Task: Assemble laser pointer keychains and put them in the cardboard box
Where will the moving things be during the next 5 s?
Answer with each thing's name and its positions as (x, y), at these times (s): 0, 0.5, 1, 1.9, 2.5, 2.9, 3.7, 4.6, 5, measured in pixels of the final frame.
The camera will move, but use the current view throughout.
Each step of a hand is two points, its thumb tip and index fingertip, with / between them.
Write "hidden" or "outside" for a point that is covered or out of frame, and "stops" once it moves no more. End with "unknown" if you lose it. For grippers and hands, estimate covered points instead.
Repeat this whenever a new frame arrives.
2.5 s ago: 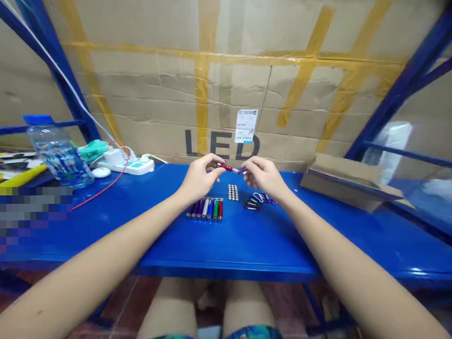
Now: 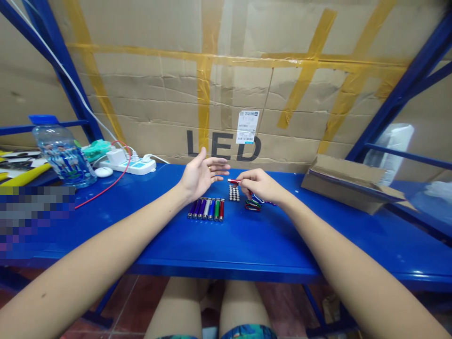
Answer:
red laser pointer with carabiner: (235, 181) (235, 180) (238, 179) (238, 179) (249, 174) (238, 179) (235, 180) stops
left hand: (205, 145)/(228, 162) (206, 145)/(229, 162) (207, 146)/(228, 163) (207, 145)/(227, 162) (205, 144)/(221, 161) stops
right hand: (239, 183)/(242, 191) (240, 183)/(242, 191) (241, 181)/(240, 187) (240, 181)/(239, 187) (248, 177)/(246, 178) (242, 179)/(240, 175) (240, 181)/(235, 181) stops

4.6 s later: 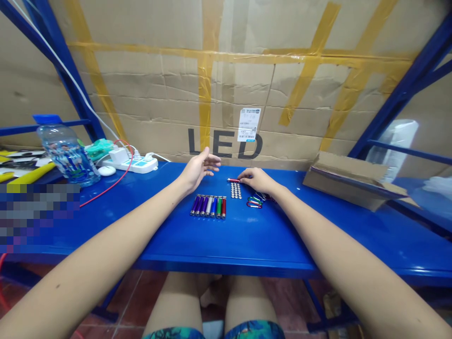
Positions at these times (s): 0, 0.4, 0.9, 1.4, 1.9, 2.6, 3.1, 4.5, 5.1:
red laser pointer barrel: (224, 207) (224, 207) (224, 207) (224, 207) (225, 208) (234, 196) (256, 175) (245, 178) (240, 178)
silver button battery: (232, 197) (232, 197) (232, 197) hidden hidden hidden hidden hidden (238, 175)
left hand: (209, 145)/(220, 161) (210, 145)/(220, 161) (211, 146)/(221, 162) (224, 191)/(224, 194) (225, 191)/(223, 193) (219, 174)/(219, 178) (236, 195)/(241, 197) (235, 203)/(229, 203) (240, 175)/(242, 175)
right hand: (240, 179)/(236, 180) (240, 179)/(235, 181) (239, 179)/(234, 178) (226, 198)/(246, 203) (229, 205)/(242, 206) (236, 207)/(238, 205) (257, 172)/(252, 169) (247, 178)/(241, 172) (238, 181)/(236, 182)

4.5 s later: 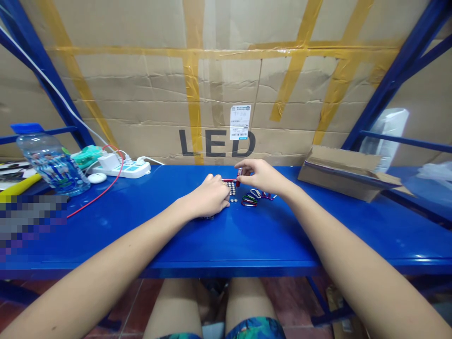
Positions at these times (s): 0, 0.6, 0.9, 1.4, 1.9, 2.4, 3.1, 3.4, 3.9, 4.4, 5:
red laser pointer barrel: (239, 177) (233, 177) (232, 177) (239, 176) (236, 181) (236, 181) (234, 178) (237, 177) (236, 178) (232, 179) (229, 179)
silver button battery: (232, 201) (232, 201) (232, 201) (232, 201) (232, 201) (232, 191) (232, 177) hidden hidden hidden hidden
silver button battery: (236, 201) (236, 201) (236, 201) (236, 201) (236, 201) (236, 201) (236, 201) (236, 201) (232, 188) (229, 176) hidden
left hand: (228, 202)/(223, 204) (231, 174)/(233, 174) (232, 177)/(233, 181) (229, 192)/(229, 195) (229, 201)/(231, 204) (244, 213)/(243, 216) (232, 179)/(234, 181) (230, 183)/(231, 185) (235, 200)/(231, 203) (226, 175)/(227, 176) (224, 178)/(229, 179)
right hand: (239, 177)/(234, 171) (230, 181)/(228, 182) (230, 182)/(225, 182) (239, 177)/(233, 178) (239, 182)/(231, 182) (239, 182)/(232, 182) (232, 184)/(228, 185) (236, 181)/(232, 181) (237, 181)/(232, 182) (232, 184)/(231, 186) (227, 185)/(230, 188)

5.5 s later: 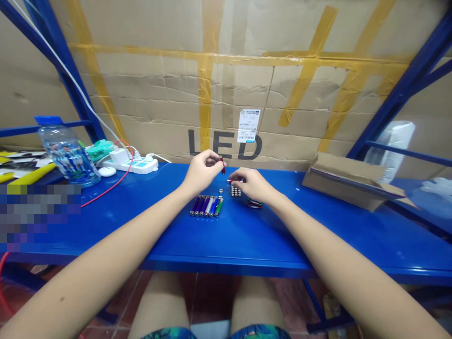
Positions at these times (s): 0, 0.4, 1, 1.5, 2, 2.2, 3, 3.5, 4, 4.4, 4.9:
red laser pointer barrel: (222, 166) (215, 162) (226, 172) (229, 175) (230, 176) (230, 175) (233, 177) stops
silver end cap with ring: (220, 190) (223, 187) (234, 171) (235, 175) (237, 175) (235, 174) (238, 177) (239, 178) stops
left hand: (223, 163)/(222, 162) (218, 160)/(215, 159) (231, 176)/(232, 174) (232, 171)/(229, 181) (231, 176)/(231, 179) (231, 176)/(231, 178) (234, 175)/(234, 180) (236, 177)/(234, 184) (238, 178)/(237, 180) stops
right hand: (232, 182)/(226, 180) (226, 185)/(223, 189) (237, 170)/(237, 171) (233, 173)/(237, 176) (234, 173)/(239, 177) (234, 173)/(239, 182) (239, 177)/(247, 186) (241, 178)/(248, 186) stops

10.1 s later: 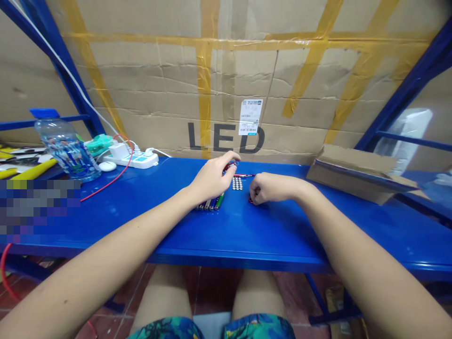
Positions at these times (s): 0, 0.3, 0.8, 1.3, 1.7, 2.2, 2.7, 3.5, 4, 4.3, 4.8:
small metal carabiner: (252, 199) (246, 183) (242, 168) (241, 165) (244, 163) (244, 163) (246, 164) hidden hidden hidden hidden
left hand: (234, 166)/(241, 162) (241, 175)/(242, 171) (238, 166)/(231, 173) (238, 166)/(230, 172) (236, 168)/(237, 169) (232, 167)/(234, 162) (229, 165)/(230, 165) (234, 169)/(236, 167) (220, 137)/(237, 150) (206, 132)/(231, 149) (203, 133)/(231, 150)
right hand: (257, 203)/(254, 205) (252, 187)/(253, 190) (241, 165)/(243, 169) (240, 162)/(245, 167) (245, 163)/(245, 170) (247, 160)/(247, 165) (247, 160)/(245, 165) (236, 175)/(238, 183) (238, 174)/(231, 176) stops

